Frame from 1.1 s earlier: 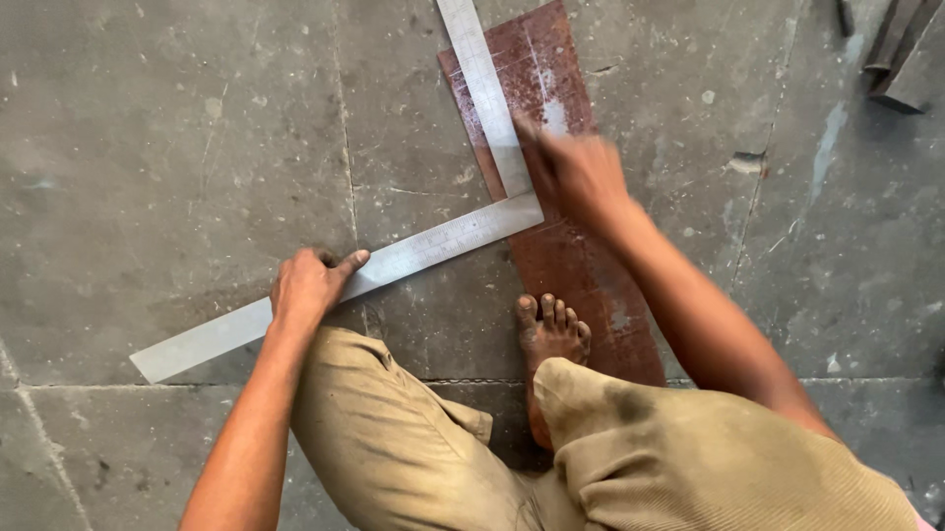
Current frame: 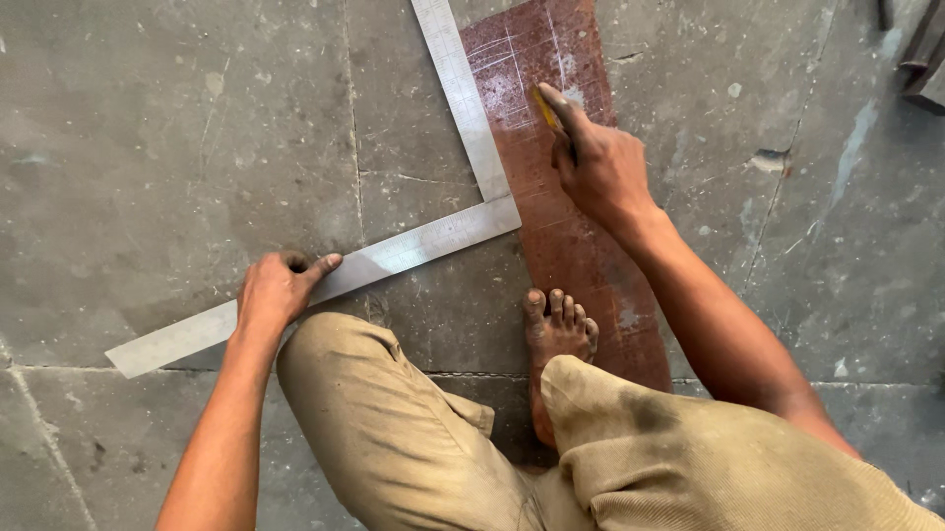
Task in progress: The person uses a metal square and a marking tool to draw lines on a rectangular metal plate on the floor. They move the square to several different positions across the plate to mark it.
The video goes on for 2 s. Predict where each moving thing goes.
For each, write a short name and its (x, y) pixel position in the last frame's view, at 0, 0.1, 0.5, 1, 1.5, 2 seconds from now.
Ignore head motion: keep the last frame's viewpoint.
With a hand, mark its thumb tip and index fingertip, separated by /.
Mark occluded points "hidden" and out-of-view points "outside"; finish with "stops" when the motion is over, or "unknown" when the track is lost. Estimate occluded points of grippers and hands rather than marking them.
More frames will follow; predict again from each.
L-shaped metal square: (408, 251) (406, 250) (407, 246) (404, 246) (393, 240) (317, 254)
yellow marking tool: (548, 114) (531, 99) (511, 150) (491, 76) (640, 227) hidden
left hand: (337, 259)/(309, 274) (336, 258)/(308, 277) (338, 254)/(310, 269) (339, 250)/(313, 263) (319, 263)/(289, 271) (250, 285)/(225, 282)
right hand: (556, 136)/(543, 83) (536, 116)/(525, 68) (513, 154)/(494, 123) (505, 97)/(483, 59) (632, 241)/(644, 208) (681, 359)/(687, 341)

